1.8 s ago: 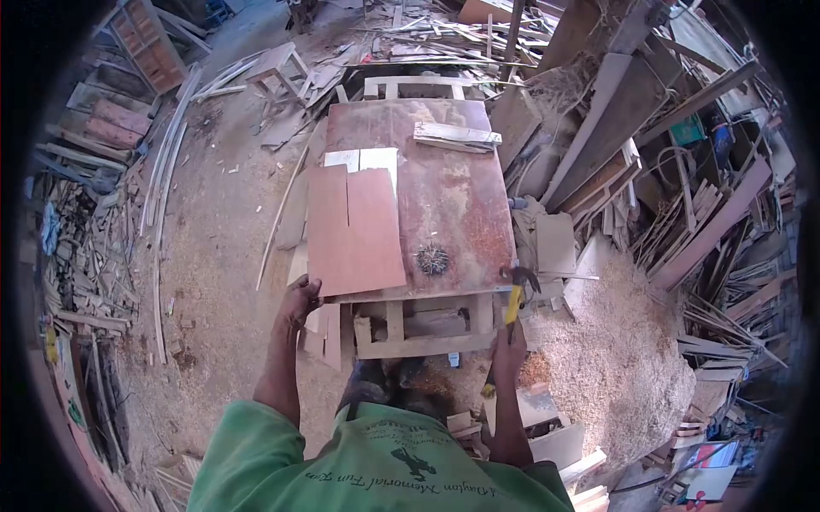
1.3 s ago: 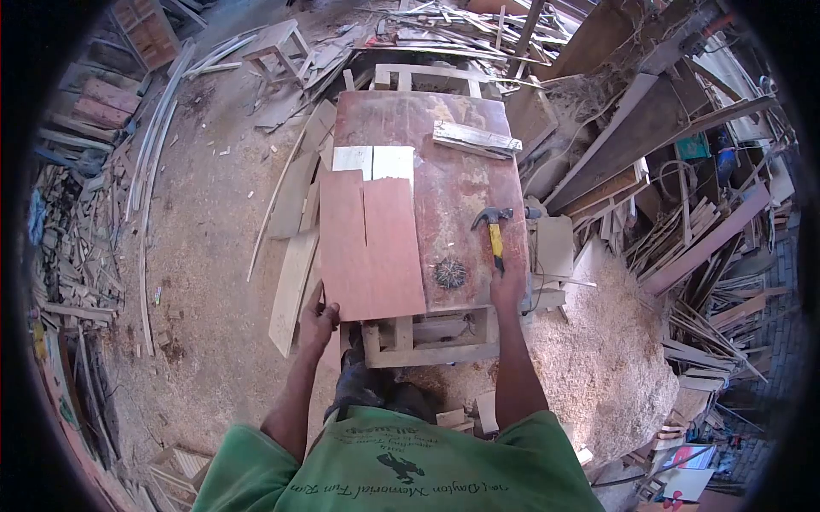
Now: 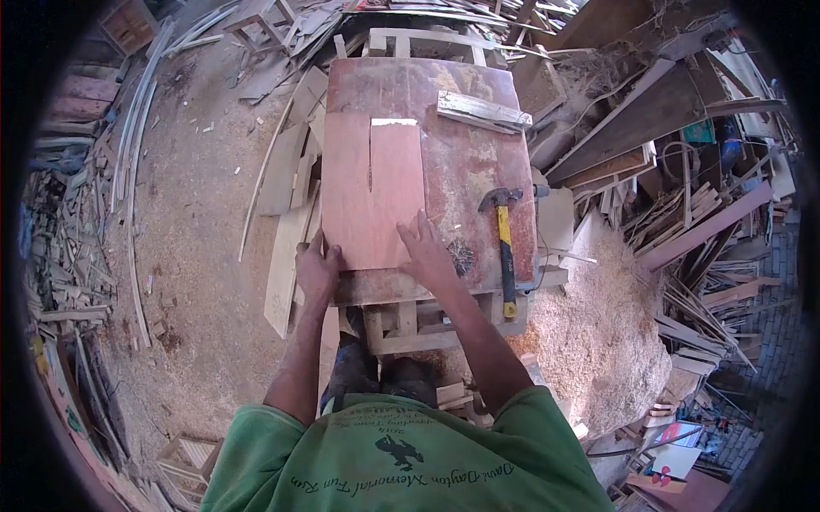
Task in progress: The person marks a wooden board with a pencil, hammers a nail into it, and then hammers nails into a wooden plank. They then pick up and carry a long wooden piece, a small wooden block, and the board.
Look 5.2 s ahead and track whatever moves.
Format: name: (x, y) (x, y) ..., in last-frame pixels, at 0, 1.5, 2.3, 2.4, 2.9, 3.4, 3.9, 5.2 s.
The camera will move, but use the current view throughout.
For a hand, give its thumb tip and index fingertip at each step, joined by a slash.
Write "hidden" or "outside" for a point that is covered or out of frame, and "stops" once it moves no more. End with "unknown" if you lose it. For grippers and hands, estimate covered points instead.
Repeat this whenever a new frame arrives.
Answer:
left hand: (336, 248)/(315, 226) (349, 216)/(319, 195) (347, 212)/(321, 193) (348, 212)/(321, 195) (348, 213)/(331, 174) (351, 211)/(341, 174) (358, 214)/(344, 173) (361, 211)/(339, 192)
right hand: (401, 269)/(399, 223) (399, 212)/(428, 192) (398, 211)/(426, 191) (398, 211)/(427, 192) (397, 208)/(391, 176) (393, 211)/(382, 173) (400, 201)/(386, 174) (535, 229)/(540, 213)

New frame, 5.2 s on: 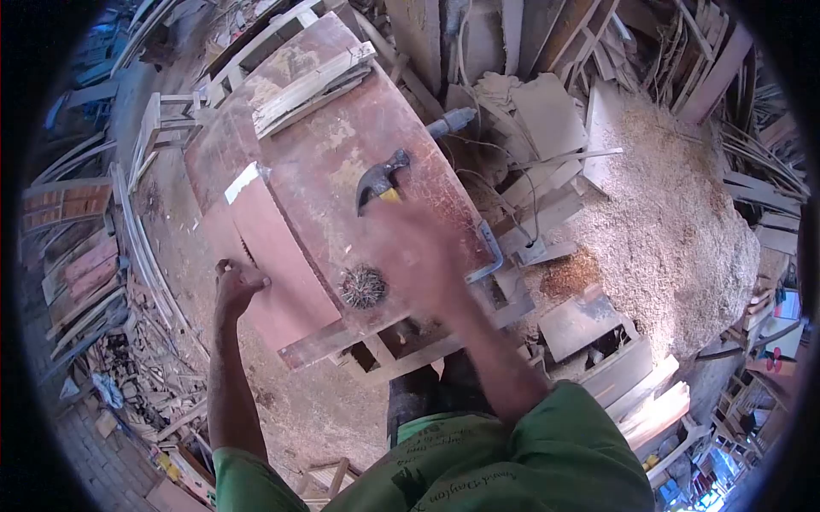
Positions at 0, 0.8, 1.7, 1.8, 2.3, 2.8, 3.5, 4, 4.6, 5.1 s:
left hand: (265, 283)/(244, 273) (268, 285)/(243, 274) (268, 285)/(237, 269) (268, 284)/(237, 266) (264, 283)/(242, 273) (265, 282)/(240, 270) (306, 402)/(287, 394) (416, 490)/(421, 491) (395, 486)/(401, 483) (363, 492)/(365, 488)
right hand: (379, 244)/(376, 211) (432, 134)/(430, 130) (428, 136)/(439, 132) (428, 138)/(438, 129) (433, 133)/(427, 114) (529, 190)/(547, 158) (427, 403)/(438, 397) (382, 394)/(393, 385) (322, 437)/(330, 432) (318, 438)/(325, 431)

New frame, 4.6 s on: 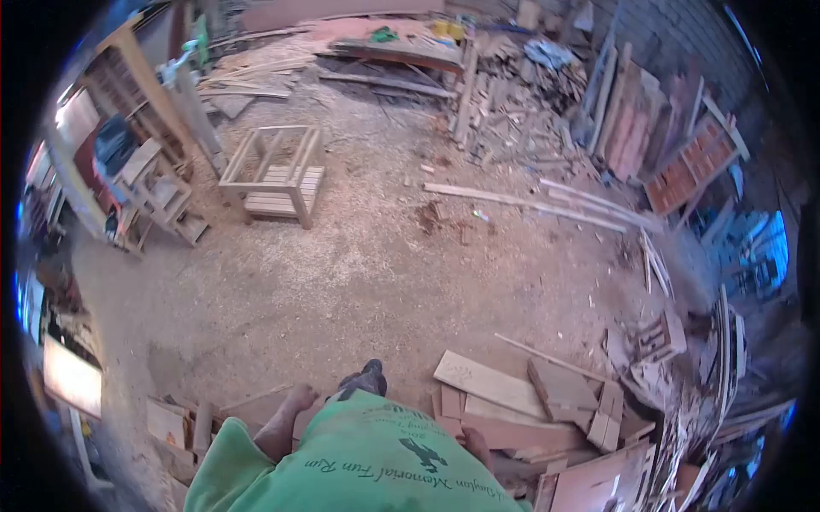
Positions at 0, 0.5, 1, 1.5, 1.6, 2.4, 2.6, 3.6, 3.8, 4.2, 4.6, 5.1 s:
yellow pencil: hidden hidden hidden hidden hidden (606, 219) (621, 222) (669, 234) (659, 225) (659, 225) (663, 229) hidden
long pale wooden batten: (657, 262) (657, 262) (657, 262) (657, 262) (657, 262) (657, 262) (657, 262) (657, 262) (657, 262) (657, 262) (657, 272) (672, 254)
left hand: (319, 397)/(311, 394) (322, 335)/(318, 330) (342, 274)/(337, 276) (336, 204)/(330, 208) (346, 198)/(342, 200) (514, 184)/(509, 185) (530, 178)/(525, 177) (625, 192)/(625, 195) (636, 204)/(633, 203) (647, 240)/(647, 239) (643, 252)/(643, 252) (666, 247)/(662, 246)
right hand: (466, 427)/(459, 430) (443, 385)/(439, 391) (552, 173)/(549, 174) (573, 89)/(582, 76) (581, 98)/(590, 88) (607, 219)/(607, 218) (604, 246)/(602, 248) (669, 231)/(668, 233) (660, 222)/(659, 225) (658, 222)/(659, 227) (662, 227)/(662, 231) (652, 236)/(647, 239)

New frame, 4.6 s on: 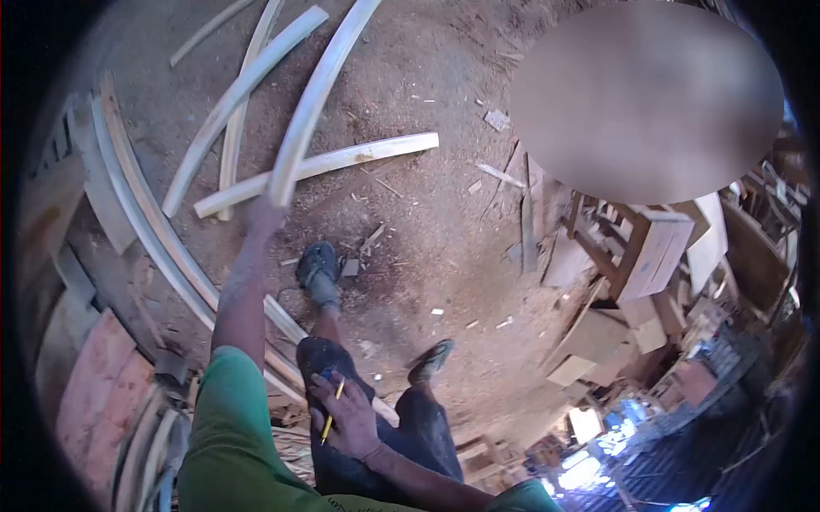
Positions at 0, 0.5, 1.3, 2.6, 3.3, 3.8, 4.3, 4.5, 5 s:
yellow pencil: (332, 411) hidden hidden (605, 449) (617, 422) (621, 416) (641, 407) (647, 405) (661, 390)
long pale wooden batten: (315, 92) (487, 373) (556, 475) (615, 432) (662, 361) stops
left hand: (282, 210)/(270, 195) (474, 409)/(470, 407) (556, 493)/(548, 490) (621, 436)/(626, 432) (666, 381)/(672, 379) stops
right hand: (317, 412)/(314, 385) (437, 423)/(432, 410) (550, 465)/(546, 461) (605, 447)/(610, 444) (620, 420)/(621, 416) (624, 412)/(624, 409) (645, 405)/(645, 401) (650, 403)/(651, 401) (660, 390)/(662, 390)

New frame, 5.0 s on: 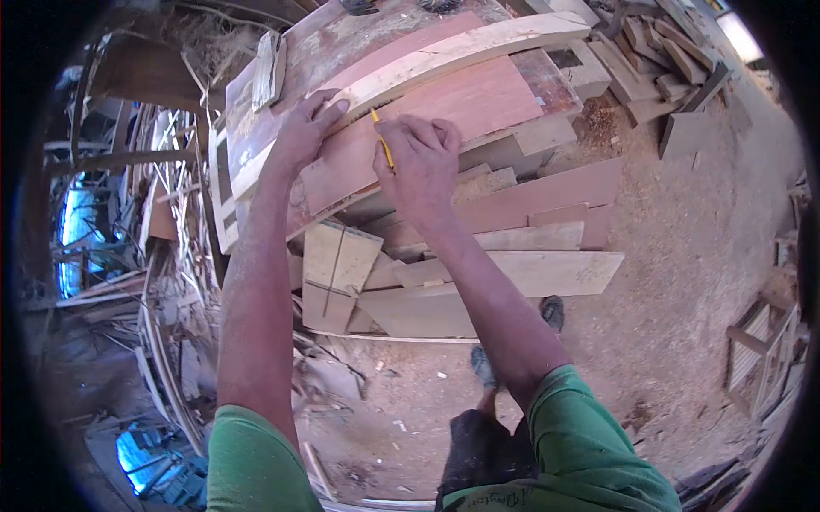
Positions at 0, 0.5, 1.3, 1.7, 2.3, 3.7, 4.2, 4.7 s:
yellow pencil: (383, 140) (391, 121) (396, 120) (394, 120) (396, 115) hidden hidden hidden
long pale wooden batten: (384, 83) (393, 77) (389, 75) (390, 75) (401, 74) (369, 59) stops
left hand: (344, 103)/(338, 100) (348, 103)/(344, 97) (346, 104)/(340, 97) (346, 103)/(339, 98) (347, 102)/(342, 96) (333, 85)/(333, 86) stops
right hand: (382, 146)/(383, 125) (394, 146)/(396, 131) (394, 147)/(398, 133) (391, 146)/(396, 133) (396, 141)/(398, 128) (630, 341)/(630, 334) (629, 332)/(626, 331) (624, 341)/(621, 339)

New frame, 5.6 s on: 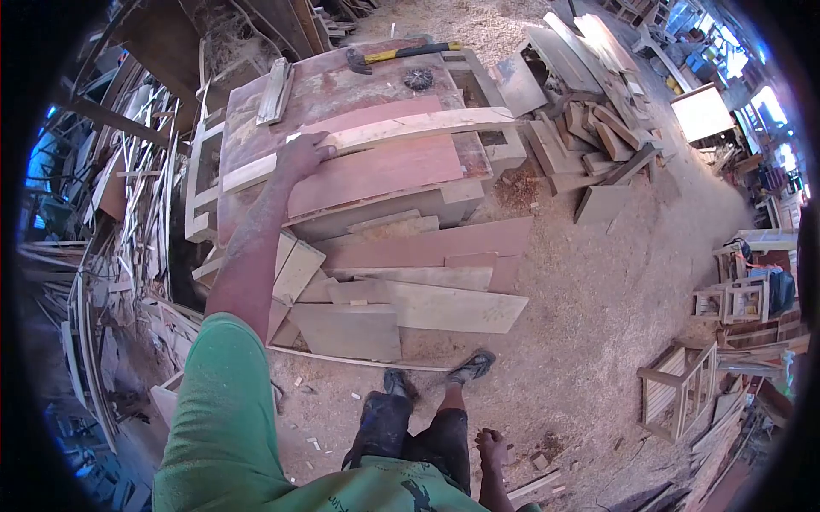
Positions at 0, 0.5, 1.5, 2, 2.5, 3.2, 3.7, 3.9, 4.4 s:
long pale wooden batten: (366, 134) (376, 133) (376, 137) (376, 137) (376, 137) (376, 137) (356, 146) (352, 145) (346, 146)
left hand: (333, 150)/(325, 134) (327, 150)/(322, 140) (395, 172)/(382, 171) (394, 191)/(373, 189) (416, 185)/(373, 182) (401, 147)/(375, 168) (396, 155)/(371, 175) (395, 159)/(371, 179) (394, 171)/(374, 183)
right hand: (484, 432)/(483, 428) (522, 418)/(518, 415) unknown

